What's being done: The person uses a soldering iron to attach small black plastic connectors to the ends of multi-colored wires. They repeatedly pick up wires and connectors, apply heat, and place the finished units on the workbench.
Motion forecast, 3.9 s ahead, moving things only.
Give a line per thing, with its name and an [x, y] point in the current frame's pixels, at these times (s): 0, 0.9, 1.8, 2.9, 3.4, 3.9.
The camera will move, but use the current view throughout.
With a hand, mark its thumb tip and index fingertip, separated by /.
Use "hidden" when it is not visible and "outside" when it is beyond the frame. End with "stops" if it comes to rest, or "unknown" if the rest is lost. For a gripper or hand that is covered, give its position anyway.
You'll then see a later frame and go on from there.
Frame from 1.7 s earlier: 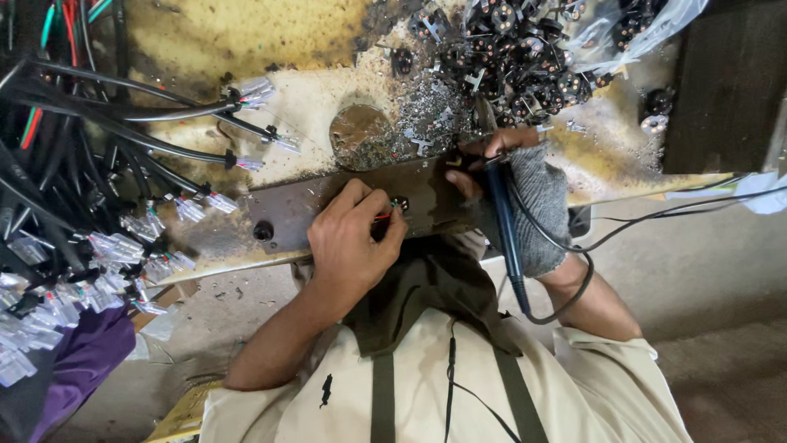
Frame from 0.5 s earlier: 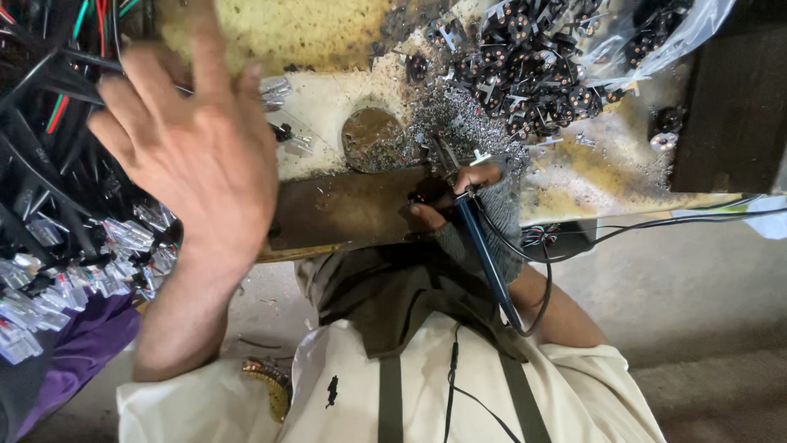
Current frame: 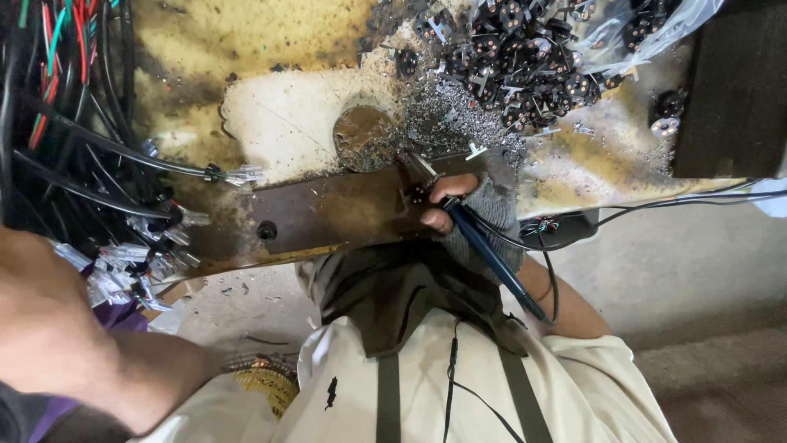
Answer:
blue-handled soldering iron: [475, 239] [493, 233] [483, 230] [479, 233] [486, 226] [481, 235]
black cable with colored wires: hidden [386, 242] [396, 219] [373, 223] [387, 222] [353, 190]
left hand: [70, 227]/[50, 227] [403, 228]/[400, 218] [384, 228]/[394, 203] [390, 213]/[385, 207] [395, 220]/[398, 225] [369, 180]/[361, 178]
right hand: [420, 213]/[442, 196] [430, 217]/[436, 211] [396, 204]/[396, 194] [412, 222]/[411, 218] [412, 212]/[420, 205] [425, 203]/[421, 199]

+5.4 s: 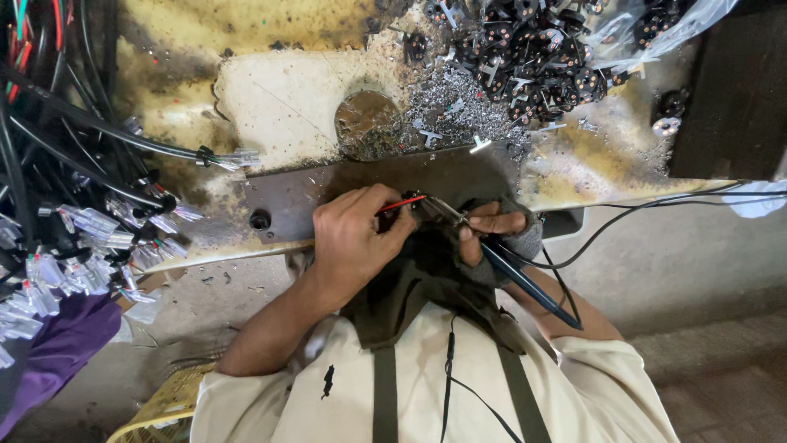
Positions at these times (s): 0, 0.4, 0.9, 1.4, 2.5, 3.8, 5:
blue-handled soldering iron: [502, 262] [490, 271] [486, 272] [464, 270] [494, 244] [484, 231] [456, 239]
left hand: [407, 208]/[394, 203] [405, 205]/[395, 202] [406, 202]/[395, 199] [407, 202]/[395, 200] [405, 202]/[393, 201] [404, 213]/[399, 204] [390, 202]/[385, 203]
right hand: [457, 220]/[468, 218] [451, 235]/[466, 230] [459, 224]/[463, 227] [440, 248]/[443, 247] [458, 214]/[461, 200] [409, 200]/[414, 206] [413, 213]/[439, 196]

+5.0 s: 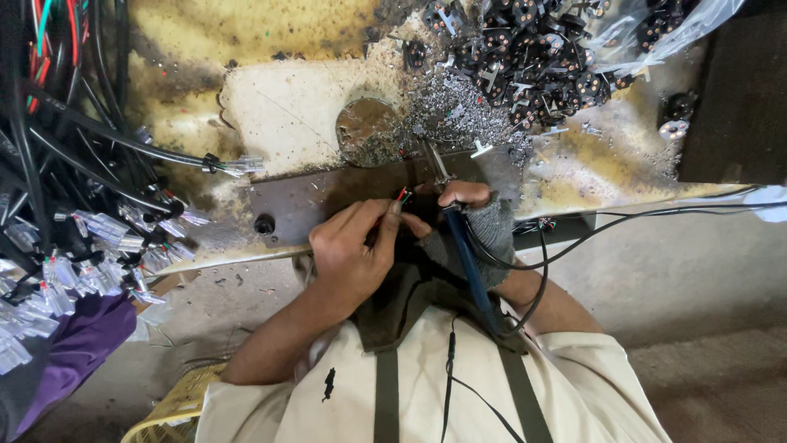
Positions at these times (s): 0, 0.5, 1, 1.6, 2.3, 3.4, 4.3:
blue-handled soldering iron: [462, 244] [451, 247] [455, 248] [462, 243] [496, 277] stops
black cable with colored wires: [393, 207] [371, 222] [362, 185] [378, 210] [379, 213] [395, 210] [394, 206]
small round black connector: [406, 194] [398, 196] [392, 178] [400, 197] [405, 199] stops
left hand: [396, 206]/[391, 208] [393, 205]/[387, 202] [377, 172]/[364, 185] [383, 213]/[379, 207] [402, 210]/[387, 212] [409, 209]/[391, 203] [406, 211]/[391, 199]
right hand: [420, 217]/[445, 200] [414, 219]/[435, 206] [434, 205]/[410, 208] [407, 219]/[421, 200] [456, 228]/[461, 228] [454, 239]/[468, 225] [456, 233]/[457, 238]

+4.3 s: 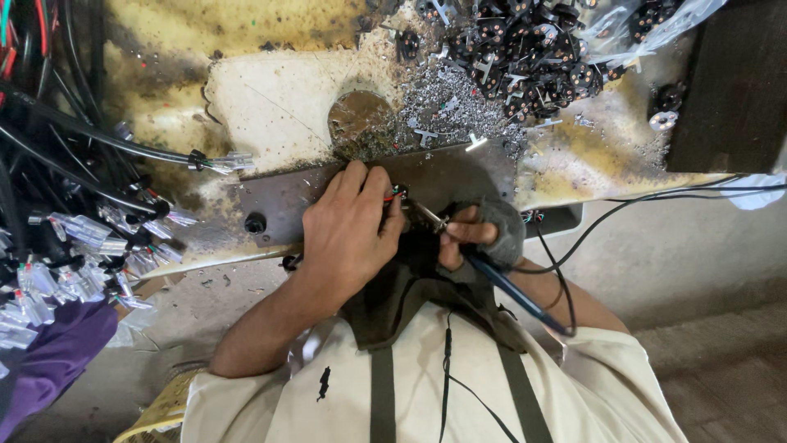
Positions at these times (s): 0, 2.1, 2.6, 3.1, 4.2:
blue-handled soldering iron: [489, 268] [501, 200] [489, 209] [489, 202] [476, 220]
black cable with colored wires: [386, 201] [386, 198] [388, 197] [386, 196] [308, 107]
small round black connector: [400, 192] [400, 190] [402, 190] [401, 187] [383, 81]
left hand: [397, 205]/[382, 194] [397, 198]/[383, 191] [395, 199]/[382, 190] [399, 196]/[384, 189] [258, 157]/[210, 122]
right hand: [447, 227]/[448, 232] [509, 134]/[494, 122] [479, 161]/[466, 144] [457, 169]/[463, 135] [412, 186]/[456, 158]

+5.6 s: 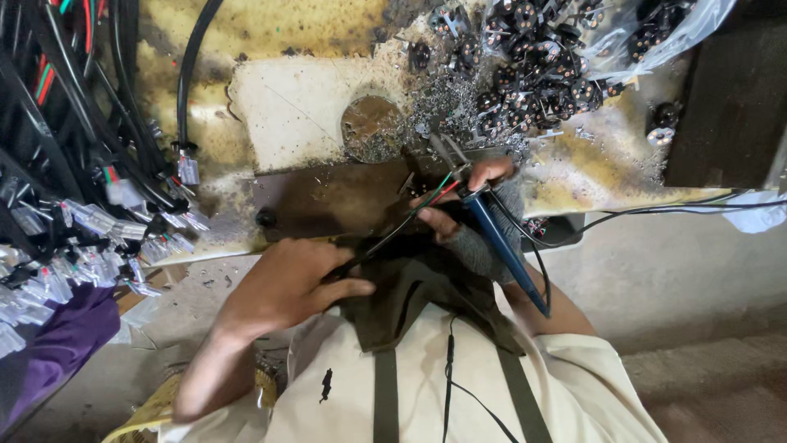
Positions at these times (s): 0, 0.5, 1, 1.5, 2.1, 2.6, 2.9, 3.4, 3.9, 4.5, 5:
blue-handled soldering iron: [491, 226] [496, 223] [494, 254] [502, 243] [468, 256] [513, 283] [493, 292] [489, 293] [496, 294] [506, 293] [510, 282]
black cable with colored wires: [384, 240] [402, 211] [409, 212] [397, 215] [363, 183] [393, 219] stops
left hand: [384, 279]/[362, 262] [399, 219]/[401, 203] [406, 214]/[407, 193] [406, 221]/[400, 219] [381, 184]/[367, 188] [409, 218]/[402, 212] [415, 216]/[402, 209] stops
right hand: [423, 217]/[440, 198] [434, 199]/[481, 175] [430, 226]/[424, 218] [432, 219]/[432, 216] [428, 221]/[458, 198] [472, 240]/[489, 228] [456, 255]/[469, 252] [457, 257]/[466, 257] [459, 256]/[465, 256] [468, 257]/[483, 254] [472, 250]/[492, 241]

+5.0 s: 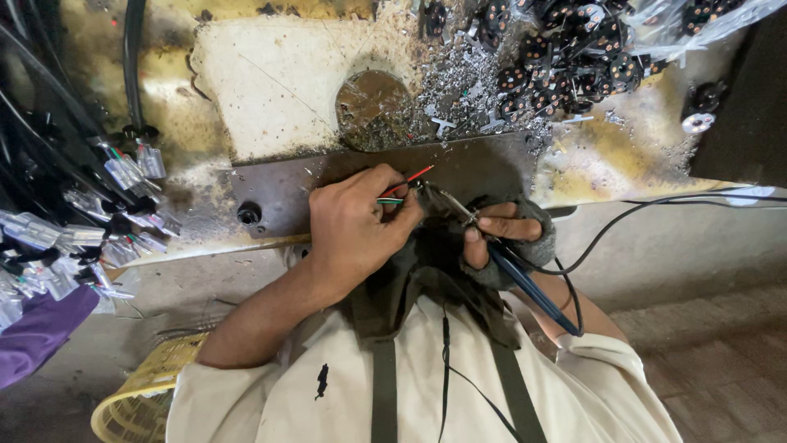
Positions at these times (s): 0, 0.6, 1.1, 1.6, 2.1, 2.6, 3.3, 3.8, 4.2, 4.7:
blue-handled soldering iron: [507, 261] [457, 222] [512, 262] [501, 242] [491, 215] [492, 213] [472, 230] [456, 232] [456, 229] [492, 244]
black cable with colored wires: [391, 193] [386, 194] [400, 198] [395, 198] [403, 194] [403, 193] [366, 197] [380, 220] [387, 195] [384, 199]
small round black connector: [417, 186] hidden hidden hidden [409, 169] [408, 174] [407, 181] [401, 181] [405, 180] [408, 183]
left hand: [414, 193]/[399, 190] [413, 196]/[394, 186] [419, 193]/[403, 189] [414, 191]/[398, 187] [408, 199]/[405, 185] [407, 203]/[403, 194] [391, 187]/[383, 189] [408, 223]/[410, 214] [389, 196]/[387, 184] [402, 193]/[391, 190]
right hand: [468, 226]/[491, 219] [419, 185]/[422, 174] [488, 228]/[427, 237] [438, 228]/[440, 216] [435, 189]/[452, 181] [423, 185]/[445, 180] [406, 208]/[410, 183] [425, 186]/[430, 188] [413, 199]/[390, 187] [449, 216]/[463, 198]

